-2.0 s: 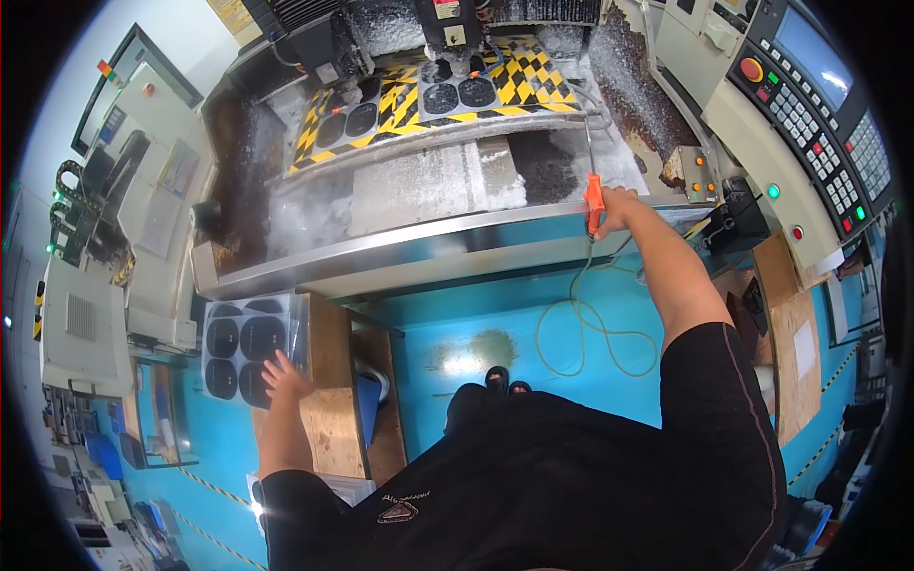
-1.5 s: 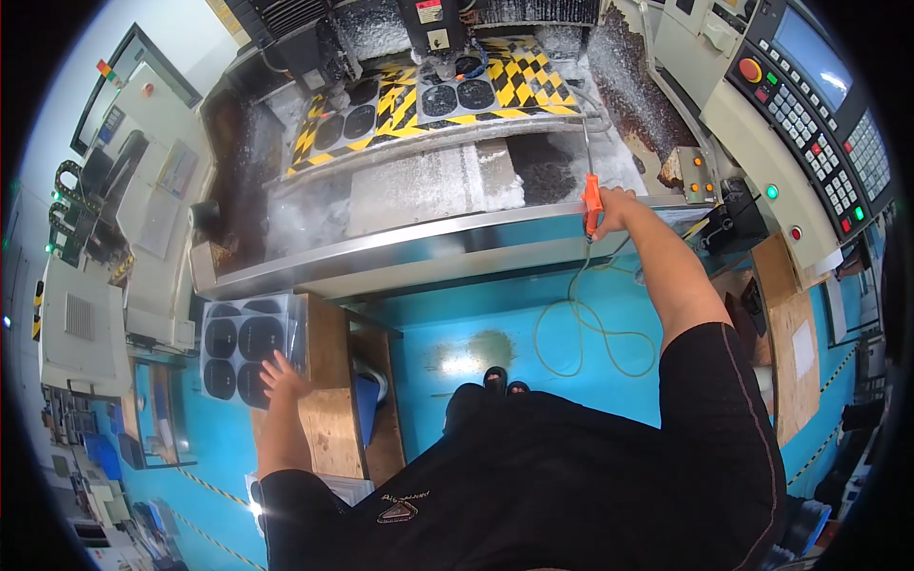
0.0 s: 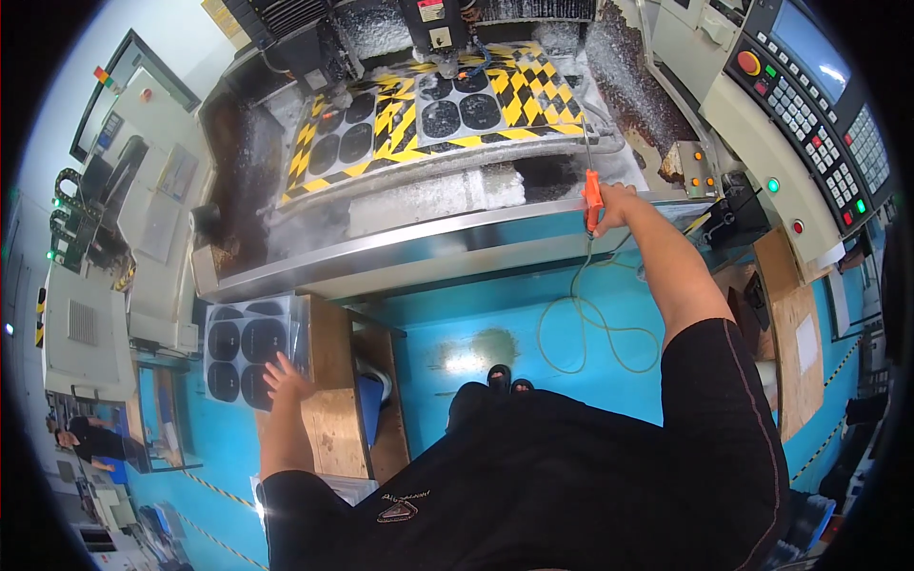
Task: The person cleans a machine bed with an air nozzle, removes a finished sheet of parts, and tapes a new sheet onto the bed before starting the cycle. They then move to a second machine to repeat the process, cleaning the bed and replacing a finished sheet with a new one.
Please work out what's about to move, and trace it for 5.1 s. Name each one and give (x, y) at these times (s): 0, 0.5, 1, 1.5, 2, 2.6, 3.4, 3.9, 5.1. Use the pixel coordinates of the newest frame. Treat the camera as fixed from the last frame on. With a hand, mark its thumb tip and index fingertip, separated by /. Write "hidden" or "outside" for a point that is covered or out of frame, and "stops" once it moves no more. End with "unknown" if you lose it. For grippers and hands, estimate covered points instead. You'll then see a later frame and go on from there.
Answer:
orange air blow gun: (593, 194) (593, 193) (592, 192) (591, 193) (592, 195) (601, 192) (514, 373) (514, 391) (560, 381)
right hand: (599, 238)/(597, 193) (600, 235)/(592, 193) (599, 237)/(595, 191) (598, 237)/(595, 192) (598, 235)/(592, 193) (598, 228)/(593, 195) (518, 393)/(521, 368) (515, 411)/(522, 388) (561, 405)/(562, 388)

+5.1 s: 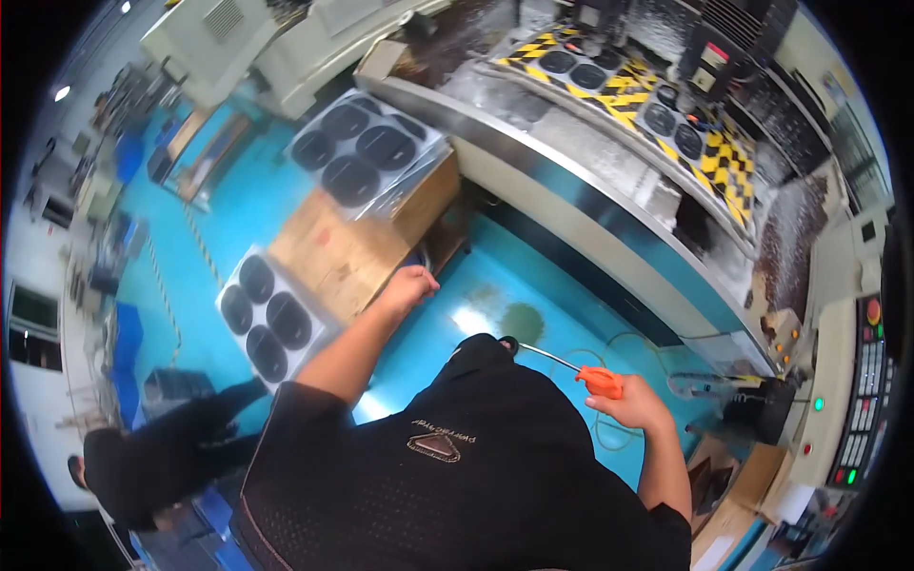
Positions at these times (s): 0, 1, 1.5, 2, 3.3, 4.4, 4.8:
orange air blow gun: (600, 381) (465, 194) (394, 133) (541, 346) (579, 350) (563, 409) (555, 389)
left hand: (432, 285)/(436, 286) (360, 208)/(356, 207) (372, 208)/(374, 199) (372, 203)/(379, 196) (417, 312)/(415, 312) (468, 283)/(459, 283) (404, 242)/(402, 242)
right hand: (587, 399)/(593, 389) (465, 220)/(498, 212) (389, 151)/(418, 149) (531, 358)/(552, 370) (565, 363)/(574, 358) (548, 428)/(554, 421) (546, 405)/(551, 383)

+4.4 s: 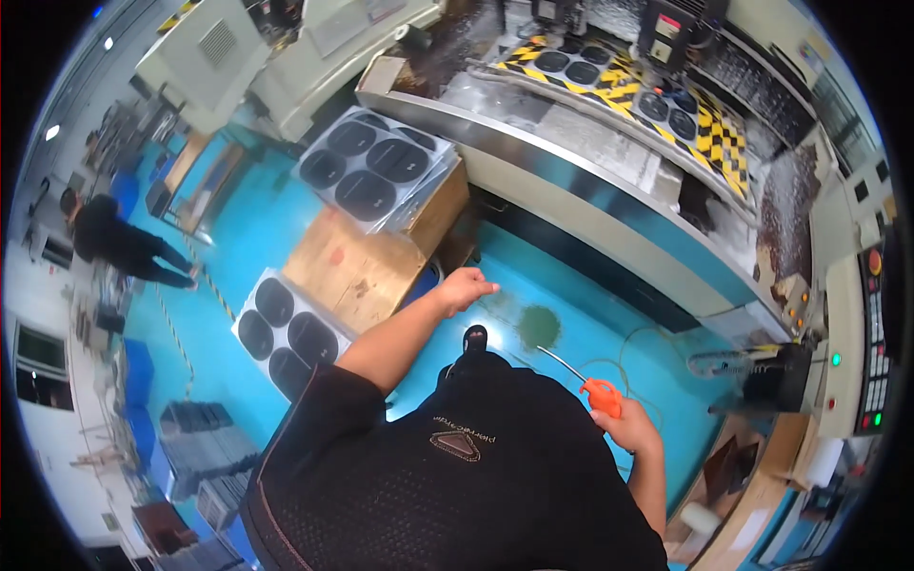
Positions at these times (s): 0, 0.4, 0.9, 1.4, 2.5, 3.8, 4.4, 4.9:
orange air blow gun: (603, 395) (594, 375) (580, 367) hidden (576, 364) (585, 56) (690, 142) (670, 182)
left hand: (492, 284)/(483, 285) (427, 248)/(424, 248) (491, 330)/(499, 325) (434, 383)/(432, 379) (415, 242)/(420, 236) (362, 157)/(357, 140) (357, 158)/(354, 142) (380, 159)/(374, 144)
right hand: (591, 416)/(594, 409) (587, 392)/(589, 370) (575, 388)/(580, 380) (602, 412)/(611, 419) (574, 382)/(579, 371) (601, 61)/(606, 50) (699, 151)/(708, 147) (675, 188)/(692, 196)

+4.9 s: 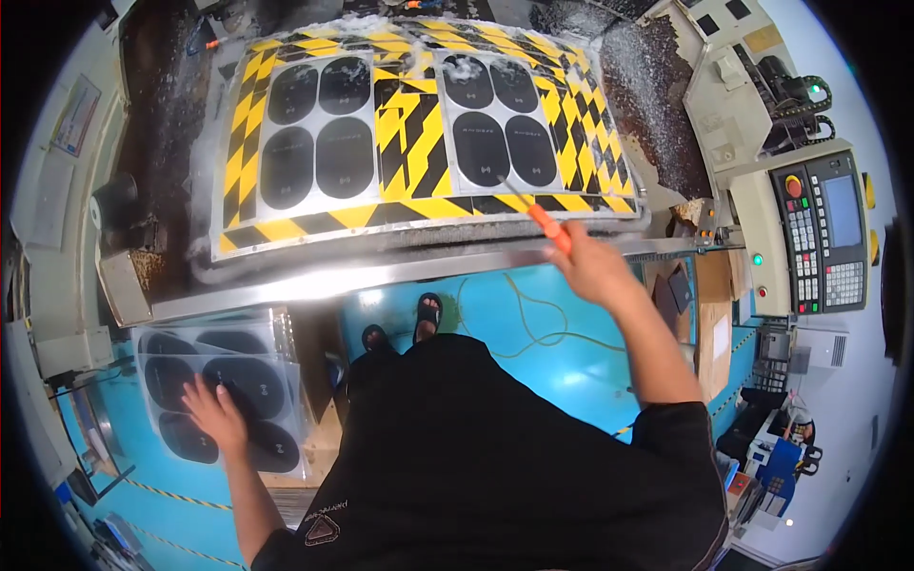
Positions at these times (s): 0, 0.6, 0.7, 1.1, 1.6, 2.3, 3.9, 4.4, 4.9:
orange air blow gun: (548, 226) (527, 127) (507, 120) (566, 192) (472, 194) (388, 153) (562, 167) (639, 211) (491, 242)
right hand: (564, 244)/(581, 228) (515, 150)/(534, 144) (511, 133)/(531, 130) (566, 204)/(583, 198) (482, 215)/(499, 193) (388, 194)/(405, 179) (555, 190)/(572, 181) (631, 226)/(636, 227) (506, 266)/(516, 249)

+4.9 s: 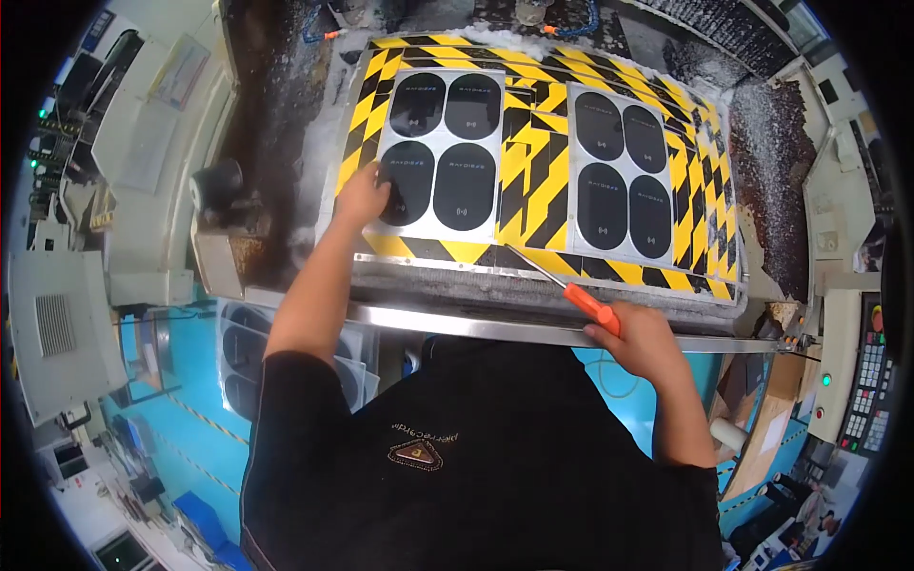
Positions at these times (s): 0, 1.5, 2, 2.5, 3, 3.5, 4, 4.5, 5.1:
orange air blow gun: (591, 307) (596, 295) (751, 353) stops
clear sheet with four black ovals: (624, 168) (624, 168) (624, 168) (620, 167) (618, 165) (536, 133) (446, 141) (445, 139) (463, 121)
clear sheet with four black ovals: (441, 140) (441, 140) (441, 140) (441, 140) (441, 140) (441, 140) (442, 141) (442, 143) (468, 135)
left hand: (386, 183)/(378, 164) (371, 160)/(367, 157) (363, 213)/(362, 217) (355, 209)/(354, 213) (359, 210)/(356, 218) (369, 198)/(370, 215) (379, 200)/(378, 220) (388, 200)/(385, 212) (426, 193)/(424, 180)
right hand: (598, 336)/(613, 321) (594, 321)/(606, 305) (722, 257)/(727, 249) (655, 232)/(665, 254) (656, 230)/(658, 246) (596, 214)/(594, 194) (496, 210)/(501, 199) (491, 194)/(501, 196) (660, 350)/(646, 354)

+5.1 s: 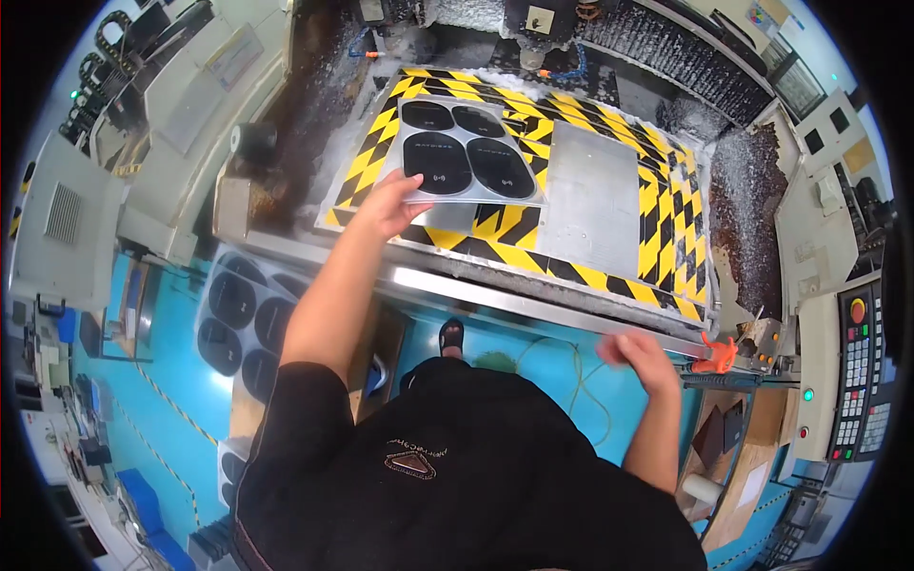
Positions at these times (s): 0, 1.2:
orange air blow gun: (718, 355) (325, 530)
clear sheet with four black ovals: (461, 137) (163, 415)
clear sheet with four black ovals: (461, 140) (165, 500)
left hand: (420, 178)/(421, 171) (196, 549)/(187, 526)
right hand: (620, 344)/(608, 353) (358, 521)/(357, 504)

